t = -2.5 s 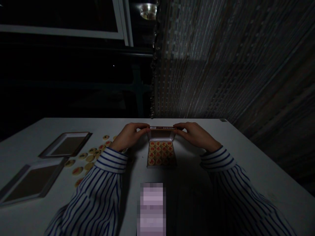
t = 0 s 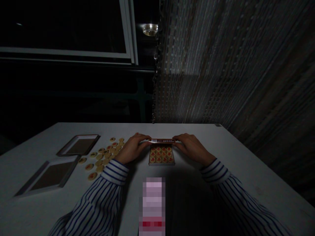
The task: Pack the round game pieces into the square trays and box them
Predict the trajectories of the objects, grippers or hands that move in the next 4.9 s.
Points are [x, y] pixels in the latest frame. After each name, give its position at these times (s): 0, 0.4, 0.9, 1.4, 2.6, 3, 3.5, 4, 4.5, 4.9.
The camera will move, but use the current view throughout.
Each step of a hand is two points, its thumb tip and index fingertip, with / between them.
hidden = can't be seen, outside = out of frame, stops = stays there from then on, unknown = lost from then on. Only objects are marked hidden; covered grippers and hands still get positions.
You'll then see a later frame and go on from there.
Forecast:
printed square game box lid: [162, 142] [162, 143] [161, 145] [161, 146] [161, 147] [161, 147] [161, 147] stops
left hand: [151, 143]/[153, 140] [151, 145]/[153, 142] [151, 148]/[153, 144] [150, 151]/[152, 146] [150, 154]/[153, 149] [150, 155]/[152, 149] [150, 156]/[153, 150] [149, 158]/[153, 152] [149, 160]/[152, 153] [149, 161]/[152, 154]
right hand: [175, 144]/[173, 139] [175, 146]/[173, 141] [175, 150]/[173, 144] [176, 151]/[173, 145] [176, 154]/[173, 149] [175, 155]/[174, 150] [175, 157]/[174, 151] [175, 159]/[174, 153] stops

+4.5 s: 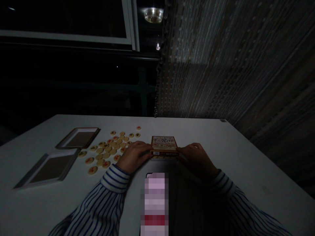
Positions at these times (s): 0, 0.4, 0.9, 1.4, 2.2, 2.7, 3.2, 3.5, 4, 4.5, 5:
left hand: [151, 155]/[154, 149] [151, 157]/[154, 150] [151, 157]/[154, 151] [151, 158]/[153, 152] [153, 159]/[157, 150] [153, 159]/[156, 155] [152, 160]/[156, 156] [152, 160]/[156, 157] [153, 160]/[155, 156] [158, 148]/[158, 141] [156, 148]/[157, 141]
right hand: [179, 156]/[177, 150] [180, 157]/[177, 151] [181, 157]/[178, 153] [180, 159]/[177, 153] [179, 159]/[176, 152] [179, 159]/[175, 155] [179, 161]/[175, 157] [180, 160]/[175, 157] [175, 159]/[172, 154] [173, 159]/[171, 155] [163, 147]/[159, 139]

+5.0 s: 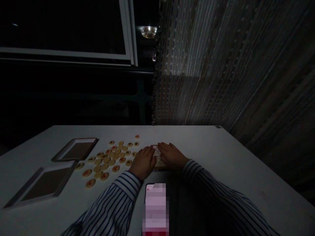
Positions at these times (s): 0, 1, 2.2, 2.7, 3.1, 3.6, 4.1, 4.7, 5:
left hand: [155, 157]/[156, 149] [158, 157]/[158, 150] [161, 158]/[160, 150] [151, 150]/[151, 148] [150, 154]/[150, 151] [150, 154]/[150, 151] [150, 153]/[150, 150] stops
right hand: [162, 156]/[157, 147] [172, 164]/[169, 152] [169, 164]/[169, 151] [174, 153]/[173, 147] [167, 184]/[166, 171] [172, 161]/[173, 160] [173, 151]/[173, 151] stops

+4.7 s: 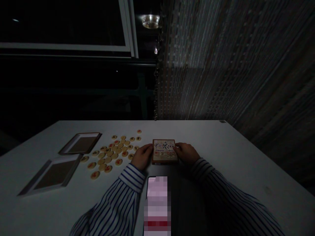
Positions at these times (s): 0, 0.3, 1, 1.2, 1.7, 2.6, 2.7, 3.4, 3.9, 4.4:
printed square game box lid: [165, 151] [165, 150] [165, 150] [165, 150] [166, 149] [165, 148] [165, 147] [164, 147] [166, 145] [168, 140]
right hand: [174, 147]/[174, 146] [175, 147]/[173, 147] [175, 147]/[174, 147] [175, 147]/[173, 147] [175, 147]/[174, 146] [175, 144]/[172, 144] [175, 143]/[171, 145] [174, 143]/[171, 145] [177, 141]/[172, 142] [178, 136]/[180, 136]

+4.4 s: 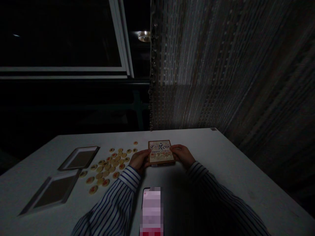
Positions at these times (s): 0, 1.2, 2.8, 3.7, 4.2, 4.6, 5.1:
printed square game box lid: [161, 152] [176, 147] [200, 144] stops
left hand: [152, 151]/[152, 150] [165, 146]/[166, 145] [191, 143]/[190, 143] [191, 141]/[190, 145] [192, 141]/[189, 142] [198, 145]/[193, 138] unknown
right hand: [170, 148]/[172, 147] [185, 144]/[185, 143] [206, 143]/[207, 142] [206, 141]/[205, 142] [206, 142]/[204, 135] [203, 145]/[201, 139] [203, 145]/[202, 139]

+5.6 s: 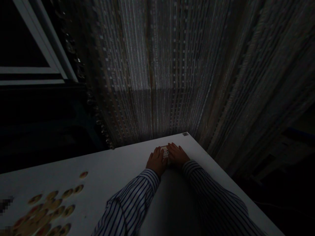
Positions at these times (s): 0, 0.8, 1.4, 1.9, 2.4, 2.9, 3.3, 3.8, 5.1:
left hand: [166, 158]/[163, 150] [166, 168]/[163, 159] [165, 167]/[163, 157] [165, 167]/[164, 158] [165, 167]/[164, 158] [164, 170]/[162, 157] [163, 165]/[159, 158] [151, 165]/[150, 160] [95, 198]/[102, 188]
right hand: [170, 155]/[167, 146] [180, 166]/[177, 155] [179, 165]/[177, 155] [179, 164]/[176, 155] [179, 164]/[177, 155] [179, 165]/[177, 154] [179, 163]/[178, 152] [172, 165]/[172, 155] [127, 189]/[128, 177]

